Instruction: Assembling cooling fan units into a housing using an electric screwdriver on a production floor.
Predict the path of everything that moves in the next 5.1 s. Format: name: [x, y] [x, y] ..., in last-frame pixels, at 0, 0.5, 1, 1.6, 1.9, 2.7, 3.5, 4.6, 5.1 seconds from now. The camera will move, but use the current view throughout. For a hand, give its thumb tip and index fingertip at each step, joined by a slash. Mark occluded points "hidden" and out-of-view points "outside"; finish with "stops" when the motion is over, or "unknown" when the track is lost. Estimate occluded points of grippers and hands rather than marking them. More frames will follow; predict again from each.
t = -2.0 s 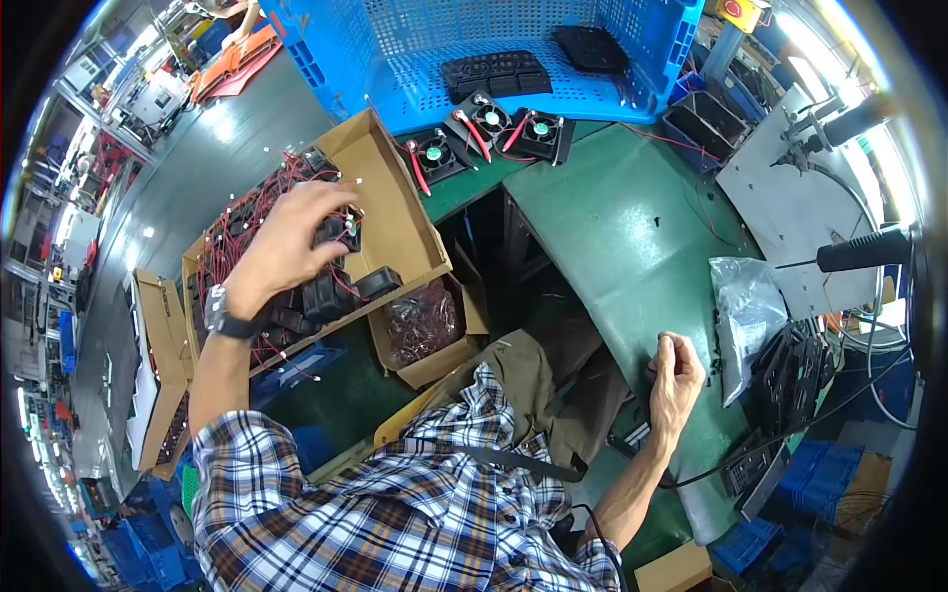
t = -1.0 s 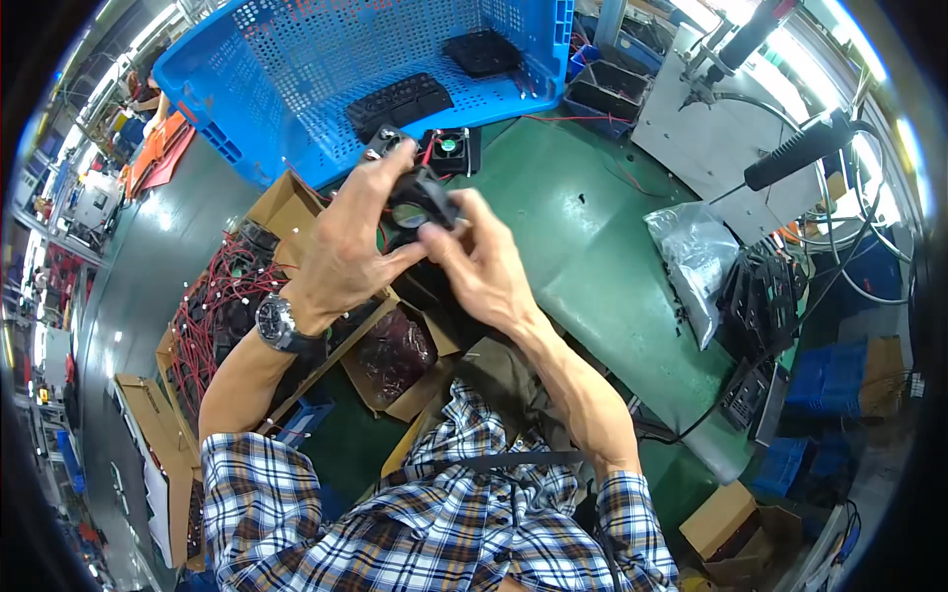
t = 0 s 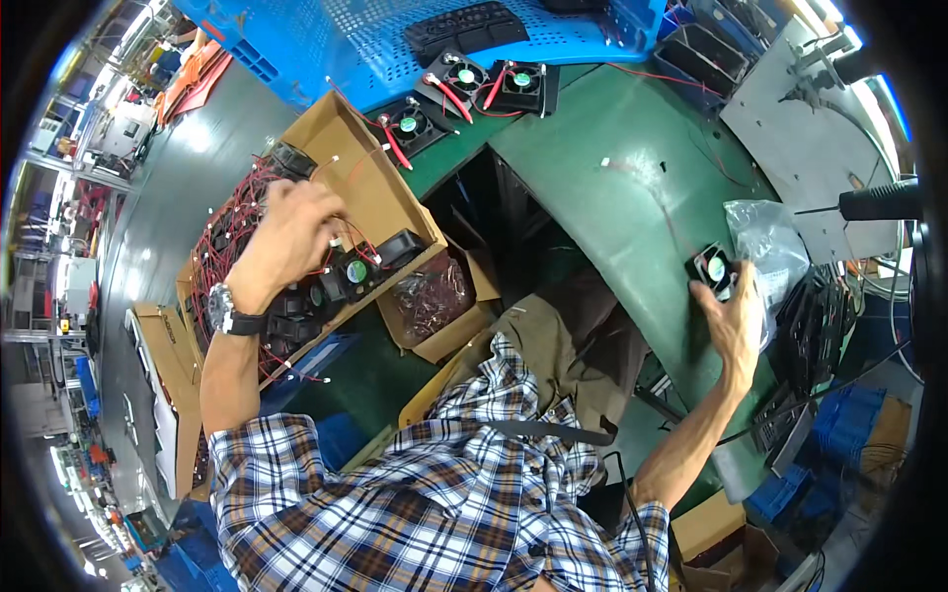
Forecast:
small black cooling fan with red wire: [714, 269] [705, 289] [708, 303] [708, 319] [712, 303] [708, 303] [730, 306] stops
small black cooling fan with red wire: [355, 272] [385, 249] [493, 99] [647, 244] [661, 260] [675, 213] stops
black housing panel with two fan grilles: hidden hidden hidden hidden hidden [473, 30] [422, 33] [596, 74] [676, 262]
black electric screwdriver: [884, 201] [884, 201] [884, 201] [884, 201] [884, 201] [884, 201] [884, 201] [894, 305] [858, 356]
left hand: [324, 233]/[343, 204] [379, 245]/[403, 214] [474, 104]/[492, 59] [625, 263]/[658, 204] [638, 286]/[676, 241] [469, 13]/outside [376, 16]/[361, 15] [558, 18]/[558, 18] [682, 207]/[681, 204]
right hand: [698, 285]/[731, 265] [689, 305]/[724, 280] [684, 323]/[716, 284] [672, 335]/[711, 296] [674, 317]/[713, 280] [677, 321]/[727, 278] [811, 196]/[844, 202] unknown

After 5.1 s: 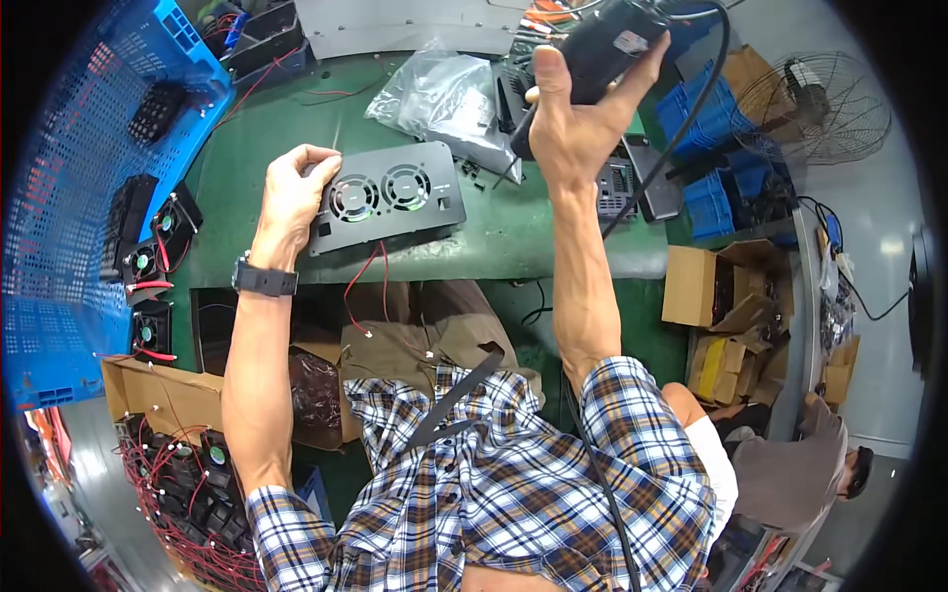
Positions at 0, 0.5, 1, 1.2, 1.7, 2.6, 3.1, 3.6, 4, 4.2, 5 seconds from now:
black housing panel with two fan grilles: [385, 195] [393, 195] [390, 197] [390, 197] [390, 197] [400, 205] [399, 205] [400, 206] [398, 205] [397, 194] [447, 182]
black electric screwdriver: [590, 68] [629, 55] [639, 45] [634, 42] [631, 48] [540, 28] [510, 37] [487, 47] [511, 38] [601, 35] outside
left hand: [342, 159]/[343, 156] [341, 163]/[338, 157] [447, 201]/[433, 164] [436, 196]/[427, 181] [447, 233]/[433, 157] [421, 250]/[419, 165] [423, 250]/[414, 167] [423, 252]/[420, 151] [422, 250]/[436, 155] [413, 241]/[424, 142] [485, 262]/[427, 102]
right hand: [544, 48]/[663, 40] [594, 5]/[702, 9] [665, 1]/[735, 9] outside outside outside [451, 13]/outside [425, 23]/outside [473, 1]/outside outside [457, 213]/[438, 159]

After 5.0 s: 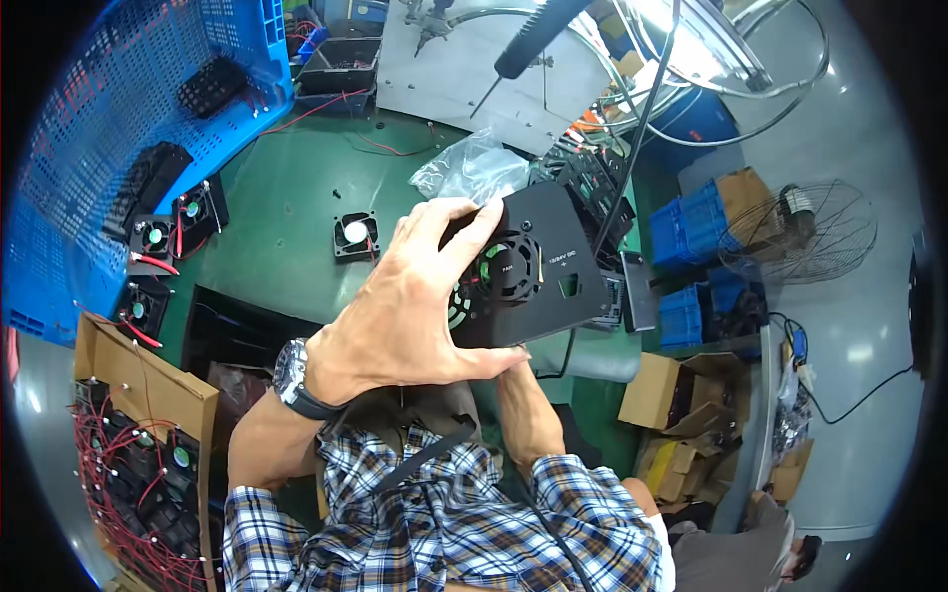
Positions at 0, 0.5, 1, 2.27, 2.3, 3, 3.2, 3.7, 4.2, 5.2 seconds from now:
black housing panel with two fan grilles: [489, 275] [488, 290] [482, 289] [434, 293] stops
black electric screwdriver: [542, 30] [542, 30] [542, 30] [537, 66] [534, 64] [379, 61] [417, 57] [544, 93] [599, 150] [587, 199]
left hand: [508, 351]/[496, 203] [512, 356]/[492, 222] [520, 347]/[480, 225] [443, 336]/[445, 260] [444, 335]/[445, 260] [395, 291]/[389, 261] [344, 244]/[326, 215] [361, 236]/[357, 225] [401, 278]/[394, 267] [434, 327]/[442, 285]
right hand: [481, 299]/[473, 246] [482, 313]/[469, 262] [510, 293]/[488, 248] outside [536, 1]/outside [344, 37]/[419, 3] [404, 6]/outside [536, 27]/[575, 25] [568, 104]/[589, 92] [515, 205]/[561, 169]

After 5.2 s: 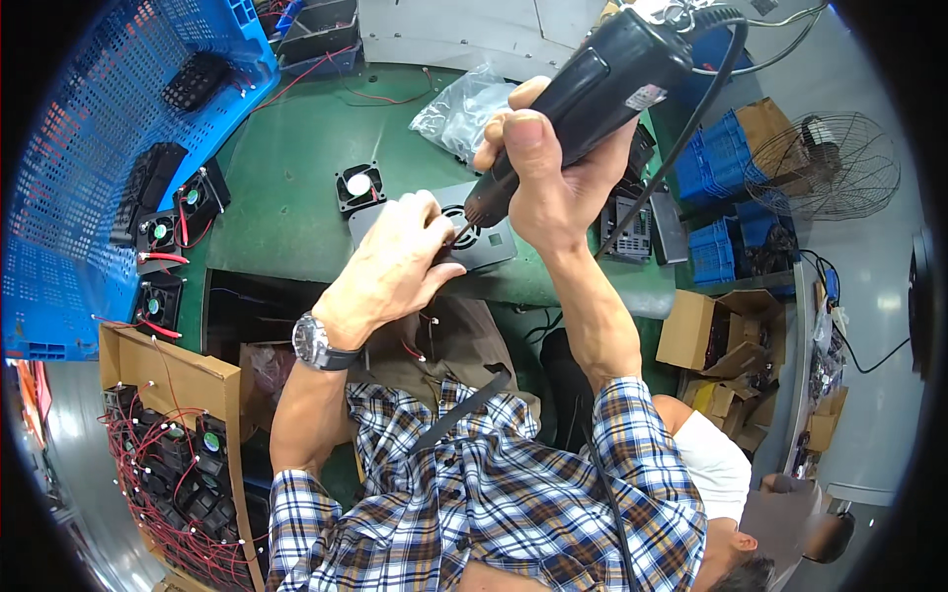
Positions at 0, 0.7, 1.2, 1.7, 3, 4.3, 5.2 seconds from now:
black housing panel with two fan grilles: [440, 232] [435, 234] [442, 233] [431, 234] [431, 224] [422, 226] [418, 226]
black electric screwdriver: [585, 104] [560, 105] [633, 92] outside outside [628, 106] [609, 88]
left hand: [448, 272]/[451, 226] [441, 282]/[431, 198] [437, 272]/[425, 184] [350, 210]/[349, 163] [400, 279]/[389, 182] [394, 286]/[374, 195] [411, 223]/[410, 203]
right hand: [504, 119]/[553, 80] [474, 136]/[492, 106] [620, 59]/[627, 35] [464, 290]/[449, 236] [468, 186]/[481, 131] [558, 81]/[637, 69] [652, 38]/[656, 34]

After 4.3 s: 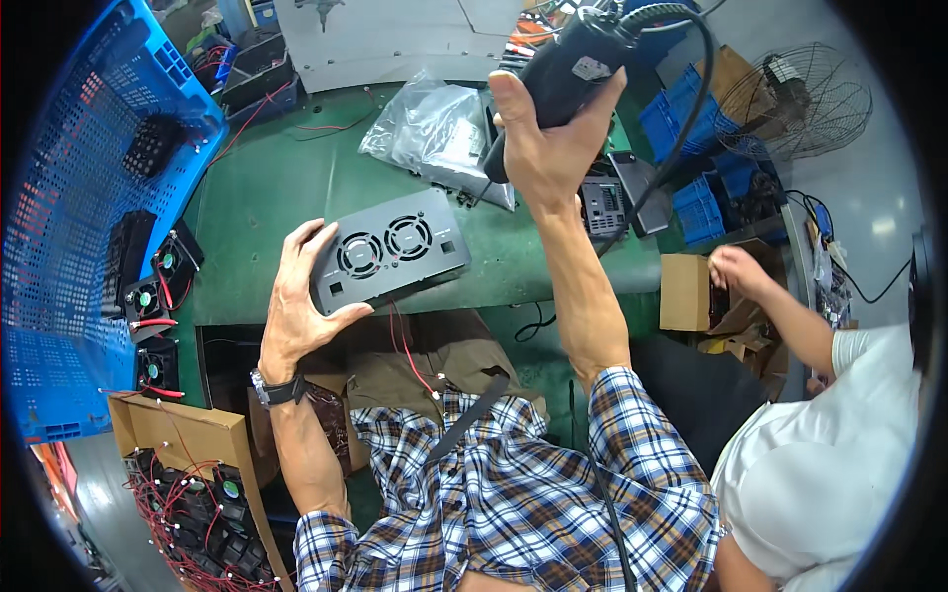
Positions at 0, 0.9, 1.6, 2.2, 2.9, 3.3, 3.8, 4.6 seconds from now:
black electric screwdriver: [560, 86] [474, 89] [508, 105] [524, 104] [411, 149] [382, 152] [363, 158] [319, 139]
left hand: [372, 311]/[336, 225] [374, 248]/[369, 229] [372, 265]/[378, 247] [374, 274]/[379, 249] [378, 297]/[370, 198] [377, 295]/[367, 194] [367, 293]/[372, 195] [372, 289]/[373, 194]
right hand: [486, 77]/[568, 44] [539, 10]/[562, 3] [617, 29]/[587, 10] [602, 30]/[591, 13] [392, 80]/outside [403, 63]/[506, 7] [393, 83]/[482, 20] [355, 133]/[407, 27]

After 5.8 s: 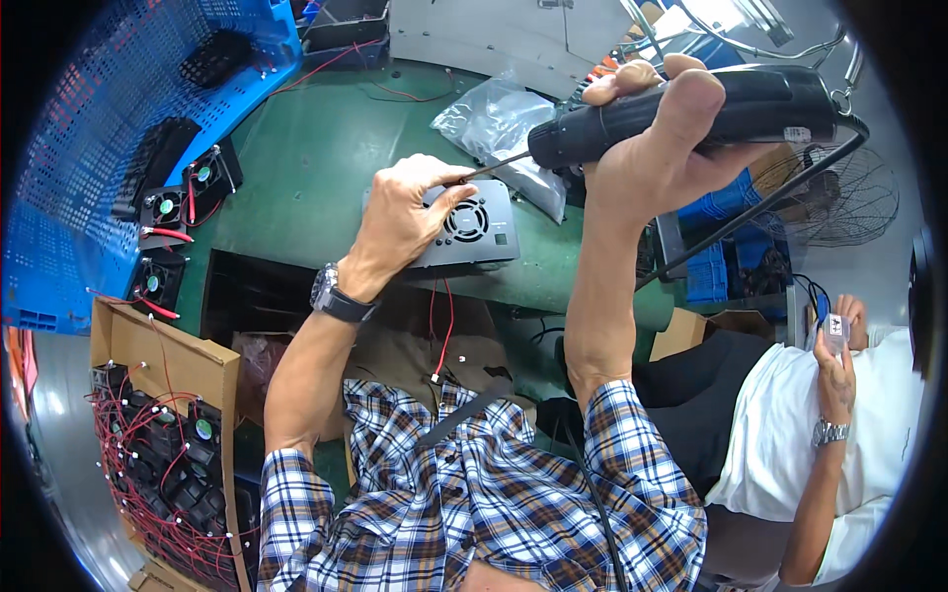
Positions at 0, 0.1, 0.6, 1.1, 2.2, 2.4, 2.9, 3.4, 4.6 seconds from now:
black housing panel with two fan grilles: [444, 225] [444, 225] [444, 225] [446, 222] [437, 213] [291, 116] [199, 58] [217, 61] [200, 57]
black electric screwdriver: [681, 115] [672, 111] [594, 68] [524, 65] [667, 101] [697, 123] [609, 115] [603, 124] outside
left hand: [473, 199]/[468, 170] [457, 192]/[454, 174] [405, 279]/[382, 145] [414, 272]/[415, 159] [403, 268]/[413, 174] [285, 193]/[246, 110] [198, 43]/[166, 80] [191, 27]/[178, 61] [124, 187]/[109, 202]
right hand: [702, 87]/[783, 106] [693, 81]/[778, 102] [534, 4]/[661, 8] [432, 40]/outside [676, 51]/[737, 61] [732, 86]/[770, 92] [601, 74]/[649, 54] [577, 96]/[633, 67] [517, 236]/[525, 201]

